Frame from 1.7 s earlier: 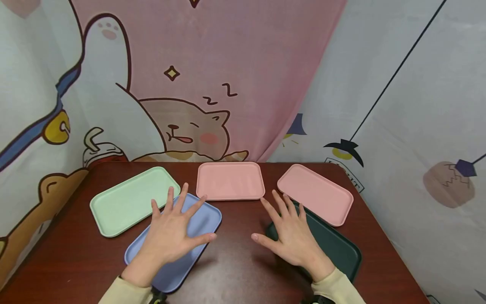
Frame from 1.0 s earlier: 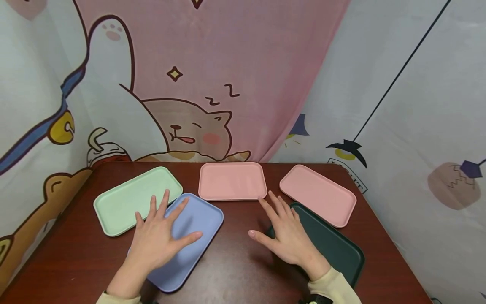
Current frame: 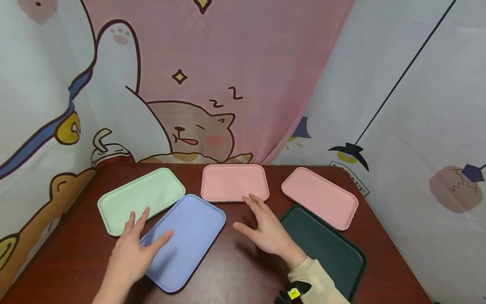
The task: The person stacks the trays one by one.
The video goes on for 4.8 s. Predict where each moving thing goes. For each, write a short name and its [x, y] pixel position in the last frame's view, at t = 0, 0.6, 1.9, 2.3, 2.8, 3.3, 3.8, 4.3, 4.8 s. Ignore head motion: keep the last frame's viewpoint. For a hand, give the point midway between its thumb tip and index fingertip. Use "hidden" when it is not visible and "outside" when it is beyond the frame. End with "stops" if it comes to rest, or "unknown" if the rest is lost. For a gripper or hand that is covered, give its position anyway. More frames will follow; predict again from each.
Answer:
blue tray: [181, 241] [181, 241] [180, 241] [179, 242] [178, 244] [186, 248] [201, 249] [210, 245] [223, 233]
left hand: [164, 220] [145, 230] [139, 248] [138, 249] [136, 246] [144, 237] [161, 230] [171, 222] [181, 224]
right hand: [244, 210] [234, 210] [227, 214] [228, 214] [228, 214] [235, 216] [244, 221] [255, 226] [266, 222]

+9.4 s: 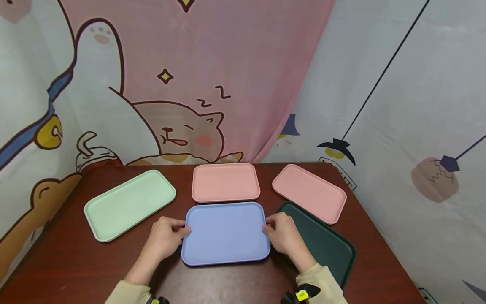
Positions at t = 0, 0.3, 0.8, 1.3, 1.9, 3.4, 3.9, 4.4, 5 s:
dark green tray: [309, 244] [309, 244] [309, 244] [309, 244] [309, 244] [309, 244] [309, 244] [314, 246] [319, 245]
left hand: [193, 228] [191, 228] [188, 228] [188, 227] [192, 229] [269, 201] [286, 207] [290, 212] [292, 210]
right hand: [269, 227] [267, 226] [270, 230] [271, 231] [274, 232] [367, 253] [369, 268] [365, 269] [373, 268]

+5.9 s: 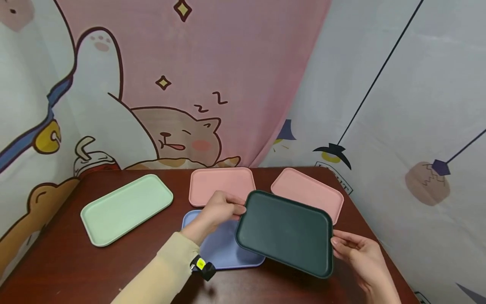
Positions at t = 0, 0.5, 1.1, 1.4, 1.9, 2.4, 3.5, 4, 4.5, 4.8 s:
dark green tray: [285, 232] [263, 231] [249, 230] [244, 229] [236, 230] [230, 233] [224, 237] stops
left hand: [252, 208] [227, 214] [211, 218] [205, 220] [197, 223] [193, 227] [189, 231] stops
right hand: [338, 237] [313, 228] [298, 221] [292, 219] [283, 217] [276, 220] [269, 226] stops

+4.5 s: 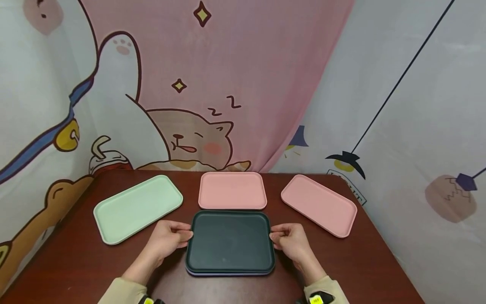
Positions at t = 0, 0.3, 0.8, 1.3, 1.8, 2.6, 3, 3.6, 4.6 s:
left hand: [196, 232] [196, 232] [196, 233] [196, 235] [196, 236] [195, 225] [196, 208] [201, 191] [205, 188]
right hand: [276, 234] [275, 235] [275, 235] [275, 235] [276, 237] [284, 226] [283, 211] [277, 191] [270, 191]

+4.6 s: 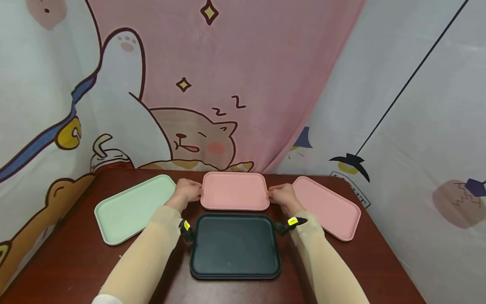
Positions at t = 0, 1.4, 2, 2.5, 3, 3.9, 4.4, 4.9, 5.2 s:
wide pink tray: [235, 191] [237, 186] [239, 194] [237, 202] [238, 214] [239, 229] [239, 232] [239, 235] [239, 238]
left hand: [207, 188] [206, 184] [205, 189] [201, 198] [200, 210] [201, 225] [201, 229] [201, 231] [201, 233]
right hand: [273, 192] [279, 185] [283, 193] [282, 200] [286, 214] [287, 226] [286, 229] [286, 232] [286, 234]

